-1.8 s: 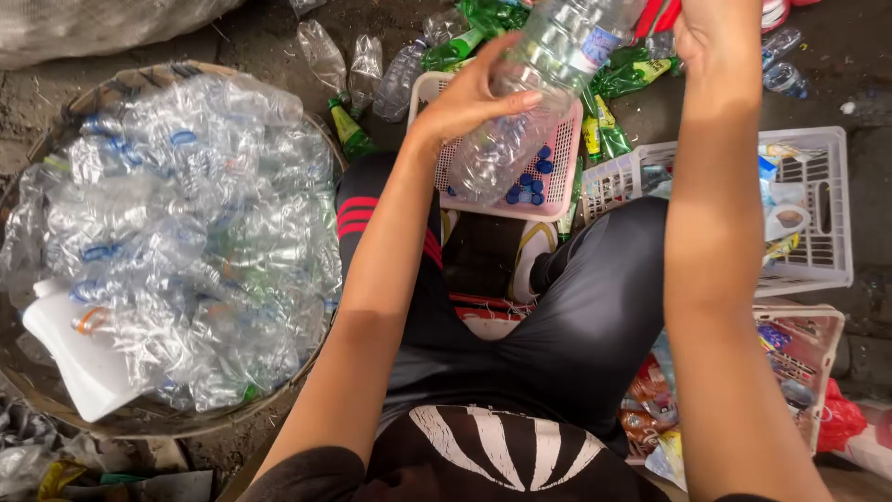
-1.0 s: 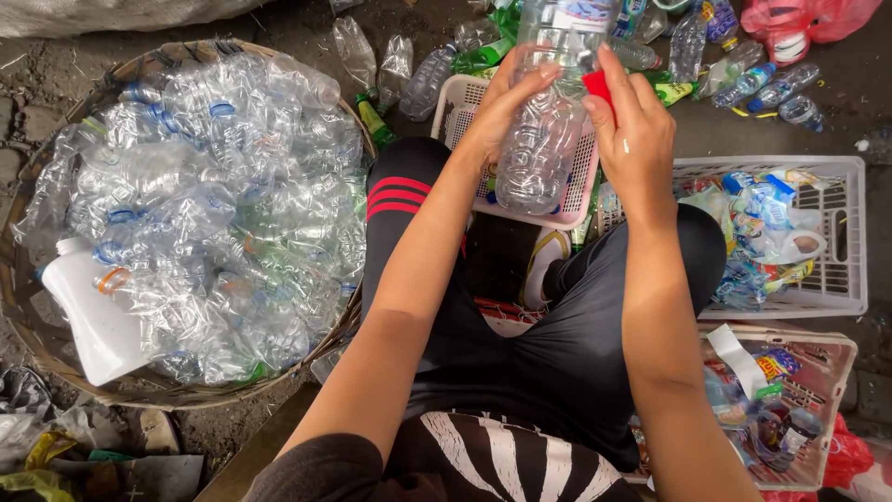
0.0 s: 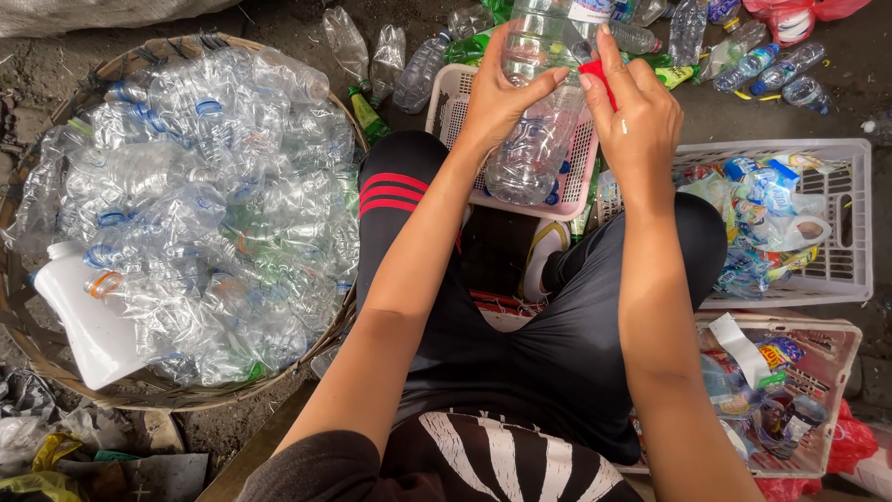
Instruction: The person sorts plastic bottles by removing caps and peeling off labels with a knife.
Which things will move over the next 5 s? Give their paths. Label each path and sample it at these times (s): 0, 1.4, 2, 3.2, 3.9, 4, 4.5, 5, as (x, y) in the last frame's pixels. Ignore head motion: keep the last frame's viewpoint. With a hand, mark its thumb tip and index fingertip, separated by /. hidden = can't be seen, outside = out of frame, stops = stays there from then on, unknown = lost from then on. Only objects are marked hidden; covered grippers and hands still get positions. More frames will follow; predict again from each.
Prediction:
large clear plastic bottle: (544, 86) (549, 94) (550, 92) (581, 113) (584, 123) (590, 119) (588, 110) (580, 110)
red-handled knife: (594, 74) (599, 72) (594, 66) (700, 56) (866, 108) (885, 157) (871, 156) (629, 109)
white and blue label strip: (592, 10) (596, 9) (596, 11) (648, 47) (782, 120) (806, 161) hidden hidden
left hand: (561, 83)/(532, 25) (561, 91)/(532, 35) (563, 89)/(532, 35) (592, 118)/(567, 63) (559, 103)/(608, 67) (555, 101)/(606, 64) (576, 106)/(588, 71) (586, 112)/(573, 52)
right hand: (585, 77)/(601, 31) (593, 73)/(603, 30) (589, 69)/(604, 26) (673, 49)/(676, 45) (832, 115)/(834, 124) (851, 163)/(844, 174) (835, 147)/(846, 156) (618, 101)/(663, 57)

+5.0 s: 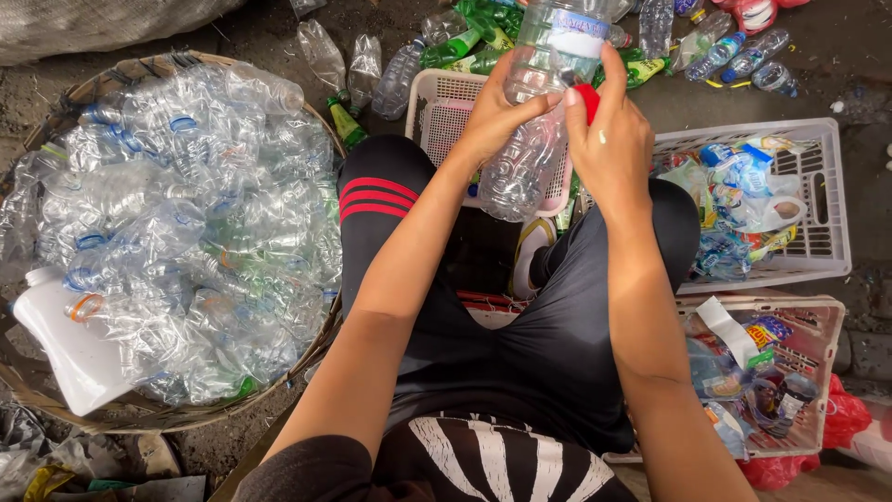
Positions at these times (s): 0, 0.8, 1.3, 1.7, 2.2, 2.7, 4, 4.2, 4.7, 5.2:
red-handled knife: (587, 100) (600, 96) (593, 93) (592, 85) (598, 93) (601, 83) (599, 92) (601, 91) (600, 80) (594, 93)
left hand: (549, 106)/(531, 49) (555, 111)/(517, 53) (557, 111)/(514, 49) (553, 108)/(514, 55) (555, 109)/(514, 59) (561, 114)/(519, 56) (558, 119)/(521, 64) (557, 122)/(519, 62) (557, 120)/(517, 61) (553, 115)/(510, 57)
right hand: (576, 93)/(614, 48) (584, 87)/(631, 40) (580, 84)/(629, 35) (578, 75)/(631, 34) (590, 82)/(631, 40) (586, 70)/(632, 27) (584, 80)/(630, 30) (586, 80)/(638, 30) (588, 71)/(627, 25) (582, 84)/(619, 37)

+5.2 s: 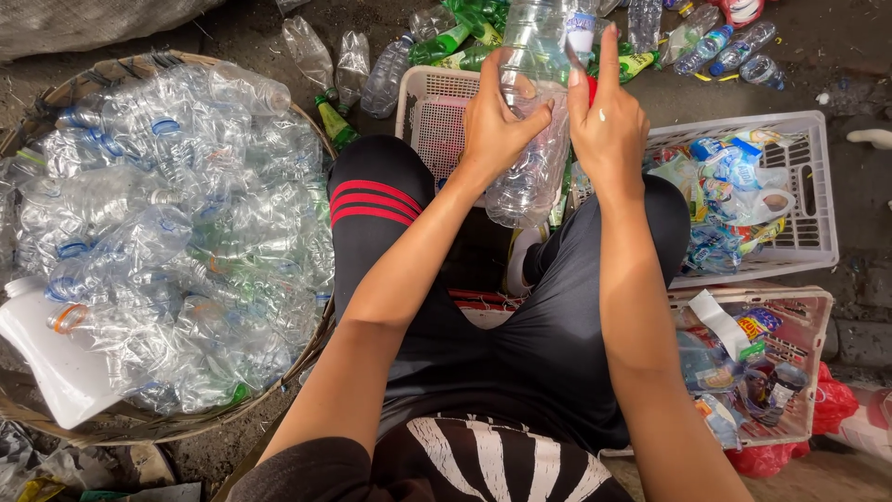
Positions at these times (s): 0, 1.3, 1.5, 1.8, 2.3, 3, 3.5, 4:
large clear plastic bottle: (534, 100) (547, 106) (548, 105) (535, 108) (557, 117) (481, 43) (498, 50) (505, 56)
red-handled knife: (590, 86) (645, 82) (636, 80) (712, 72) (660, 115) (564, 128) (549, 119) (552, 117)
left hand: (548, 109)/(504, 50) (533, 108)/(536, 56) (536, 112)/(539, 57) (511, 85)/(550, 61) (479, 51)/(557, 63) (485, 61)/(442, 0) (506, 91)/outside (504, 98)/(476, 3)
right hand: (578, 77)/(616, 29) (620, 58)/(624, 45) (624, 56)/(629, 56) (685, 50)/(685, 55) (717, 50)/(676, 23) (560, 96)/(550, 96) (521, 125)/(549, 107) (525, 112)/(554, 114)

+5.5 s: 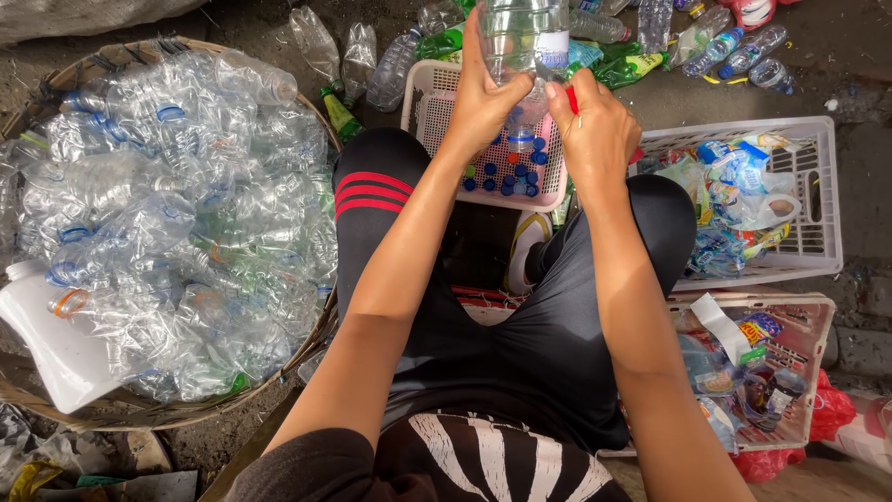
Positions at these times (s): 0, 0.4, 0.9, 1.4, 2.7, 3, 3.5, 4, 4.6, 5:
large clear plastic bottle: (524, 53) (525, 54) (519, 54) (529, 55) (535, 58) stops
red-handled knife: (573, 100) (577, 96) (581, 109) (589, 100) (593, 100) (630, 95) (603, 98) (594, 107) (609, 110) (595, 92)
left hand: (525, 81)/(480, 9) (523, 81)/(487, 12) (516, 83)/(479, 5) (526, 88)/(489, 3) (528, 94)/(497, 13) (533, 101)/(509, 18) (533, 100)/(509, 21) (535, 100)/(510, 21) (531, 94)/(501, 17) (534, 90)/(500, 21)
right hand: (551, 87)/(576, 99) (550, 84)/(579, 92) (559, 97)/(581, 110) (548, 92)/(590, 96) (558, 90)/(595, 102) (608, 74)/(618, 95) (568, 89)/(607, 104) (559, 95)/(597, 112) (590, 90)/(603, 106) (566, 80)/(596, 97)

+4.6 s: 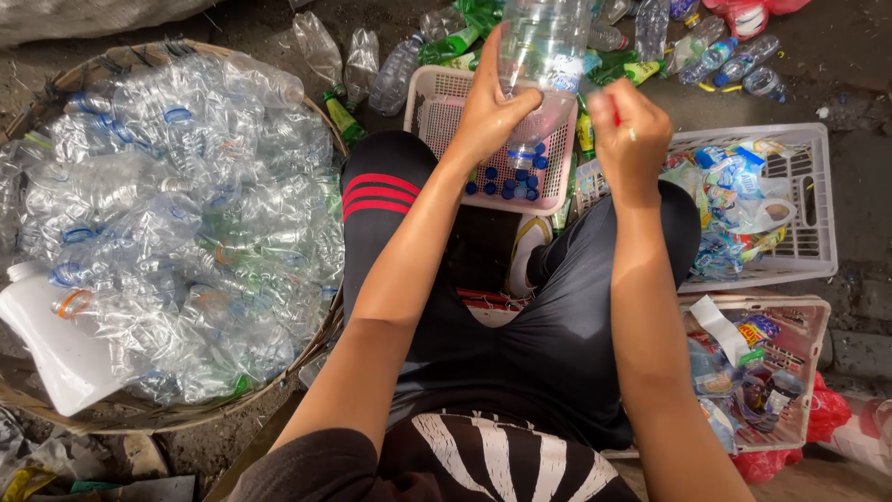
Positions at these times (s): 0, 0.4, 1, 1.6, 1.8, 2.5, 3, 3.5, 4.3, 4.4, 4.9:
red-handled knife: (613, 112) (599, 94) (602, 97) (601, 104) (589, 115) (607, 93) (601, 98) (591, 105) (588, 101) stops
right hand: (594, 91)/(607, 107) (571, 82)/(600, 98) (575, 79)/(604, 99) (577, 85)/(606, 107) (571, 89)/(602, 114) (579, 76)/(606, 107) (574, 80)/(604, 108) (567, 84)/(595, 111) (561, 87)/(593, 111) (562, 87)/(594, 109) (568, 82)/(598, 102)

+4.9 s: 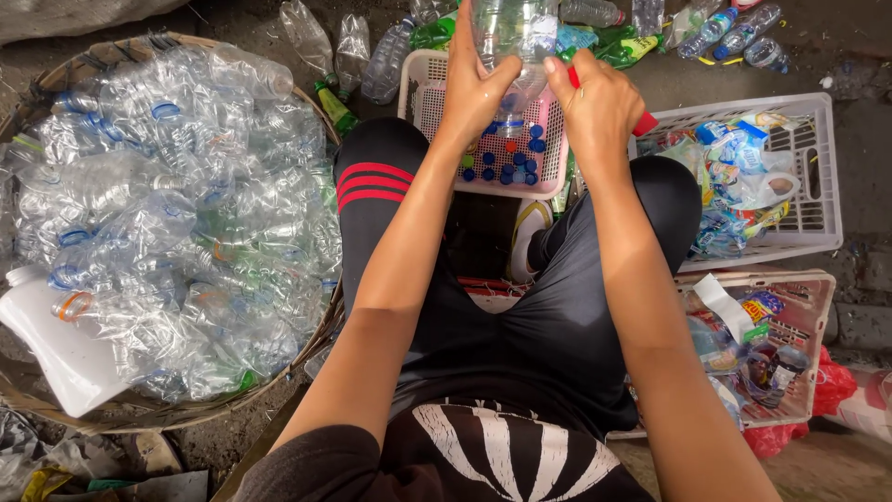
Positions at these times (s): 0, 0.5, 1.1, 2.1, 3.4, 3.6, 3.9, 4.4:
red-handled knife: (574, 77) (578, 73) (584, 81) (579, 79) (585, 79) (596, 66) (608, 82) (588, 78)
right hand: (548, 62)/(580, 82) (561, 51)/(586, 75) (556, 66)/(589, 84) (552, 62)/(583, 85) (556, 67)/(591, 90) (574, 49)/(597, 75) (584, 62)/(600, 97) (566, 59)/(592, 85)

